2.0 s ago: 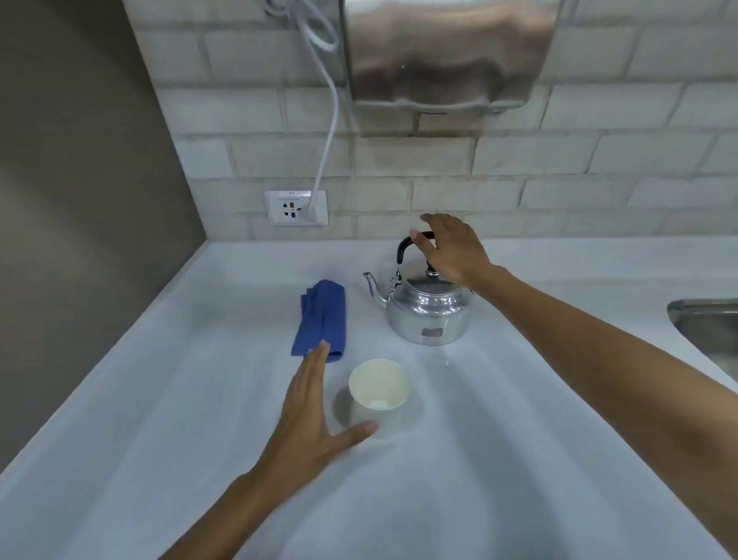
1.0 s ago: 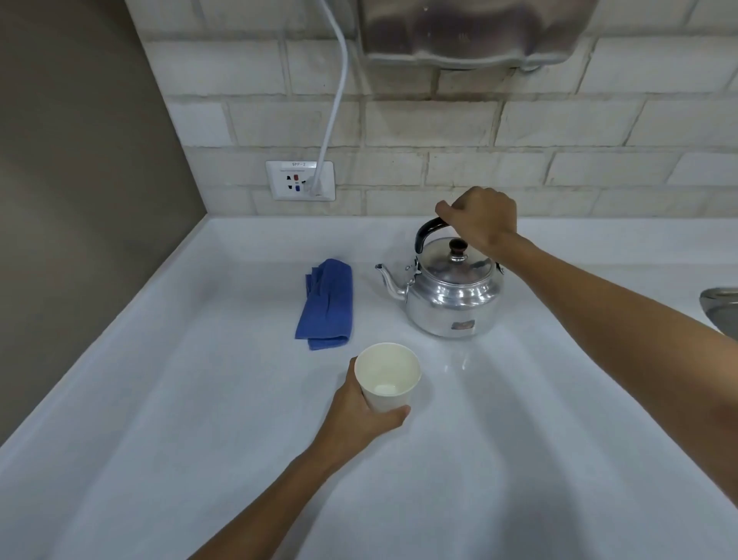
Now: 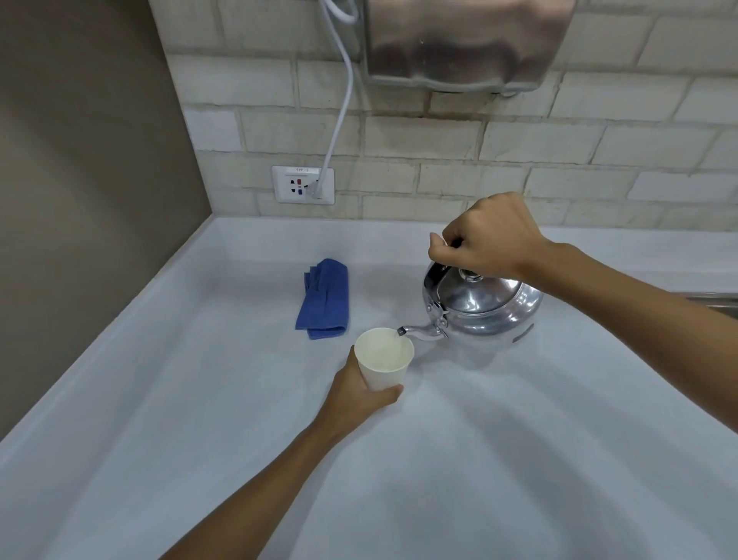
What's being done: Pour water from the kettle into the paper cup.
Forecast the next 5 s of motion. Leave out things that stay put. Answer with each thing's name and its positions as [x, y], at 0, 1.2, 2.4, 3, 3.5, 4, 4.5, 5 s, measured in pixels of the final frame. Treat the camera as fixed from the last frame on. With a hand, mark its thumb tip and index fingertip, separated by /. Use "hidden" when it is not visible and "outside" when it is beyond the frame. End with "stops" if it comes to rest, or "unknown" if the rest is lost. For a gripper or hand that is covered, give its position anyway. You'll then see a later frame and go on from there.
silver kettle with black handle: [482, 303] [487, 284] [506, 269] [507, 268] [498, 284] [477, 304] [440, 283] [437, 285]
right hand: [442, 232]/[479, 250] [437, 216]/[478, 228] [449, 201]/[492, 215] [450, 194]/[494, 211] [450, 205]/[492, 224] [469, 203]/[498, 225] [442, 201]/[459, 217] [441, 202]/[452, 229]

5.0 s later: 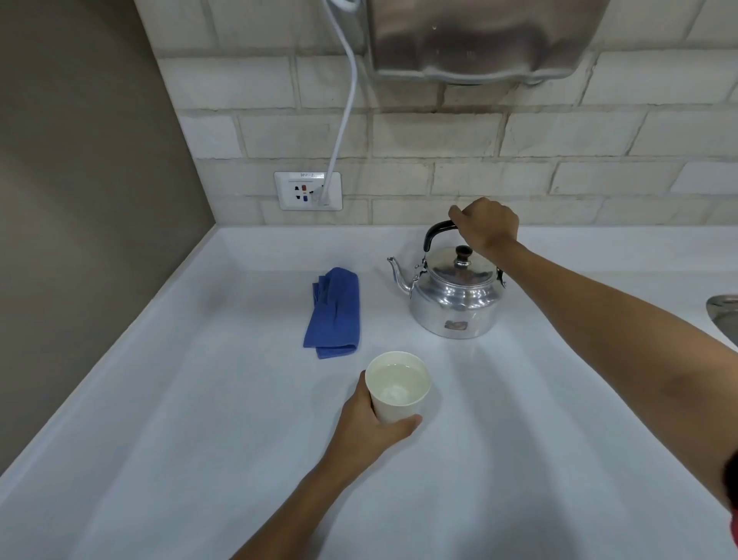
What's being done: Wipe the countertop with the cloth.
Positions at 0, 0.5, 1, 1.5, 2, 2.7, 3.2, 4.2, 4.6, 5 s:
folded blue cloth: [334, 313] [334, 313] [340, 314] [368, 334] [353, 339] [309, 393] [284, 472] outside outside [497, 549]
left hand: [423, 420]/[395, 372] [352, 440]/[339, 368] [343, 302]/[330, 277] [381, 319]/[384, 300] [361, 322]/[363, 298] [317, 376]/[303, 348] [294, 455]/[283, 426] [422, 520]/[408, 461] [314, 442]/[293, 405] [315, 447]/[294, 407]
right hand: [459, 207]/[472, 237] [455, 364]/[475, 336] [451, 380]/[473, 349] [452, 375]/[471, 352] [448, 379]/[468, 350] [450, 382]/[470, 351] [450, 383]/[470, 352] [461, 385]/[474, 356] [372, 529]/[402, 464] [499, 535]/[492, 471]

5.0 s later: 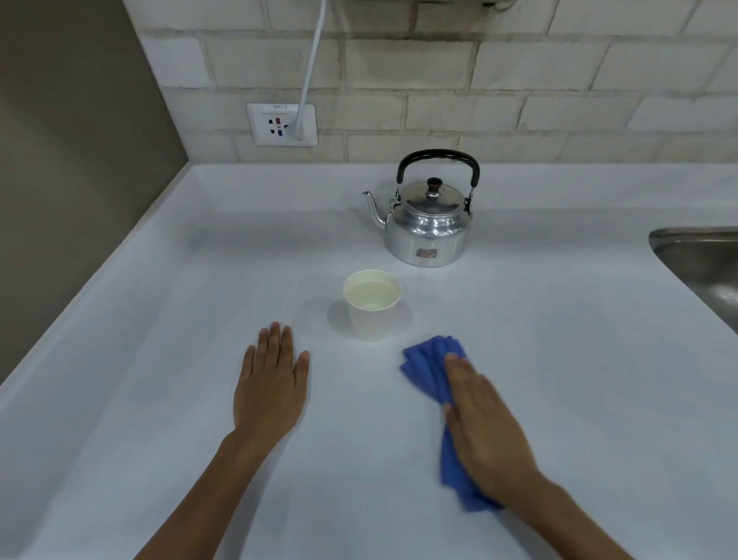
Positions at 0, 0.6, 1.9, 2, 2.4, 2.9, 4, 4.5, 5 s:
folded blue cloth: [454, 421] [475, 364] [465, 344] [459, 380] [468, 362] [438, 414] [292, 404] [291, 397] [316, 328]
left hand: [300, 355]/[279, 324] [302, 357]/[279, 322] [301, 351]/[280, 321] [302, 351]/[281, 321] [303, 352]/[281, 321] [343, 382]/[339, 362] [316, 367]/[300, 328] [312, 374]/[311, 333] [337, 312]/[341, 285]
right hand: [456, 411]/[452, 365] [458, 351]/[454, 314] [456, 331]/[451, 304] [445, 367]/[437, 332] [461, 346]/[463, 314] [457, 324]/[464, 297] [453, 321]/[459, 294] stops

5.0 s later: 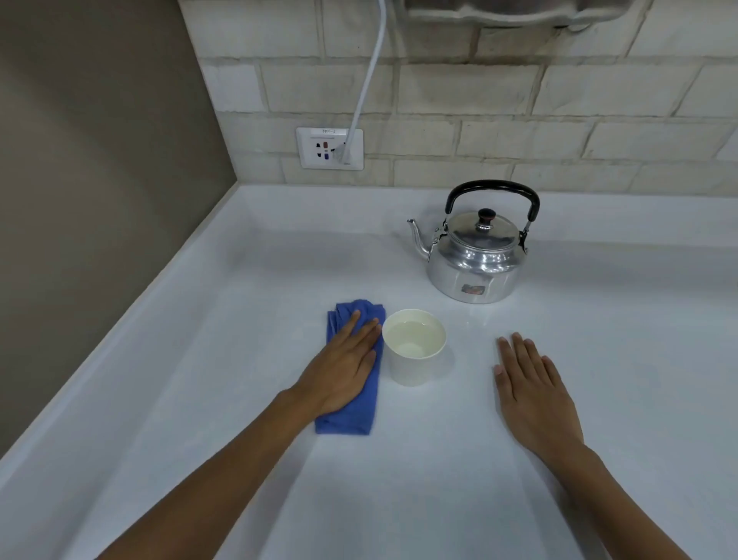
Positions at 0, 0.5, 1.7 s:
folded blue cloth: [351, 367] [352, 319] [361, 273]
left hand: [374, 349]/[379, 319] [370, 304]/[374, 280] [375, 262]/[375, 239]

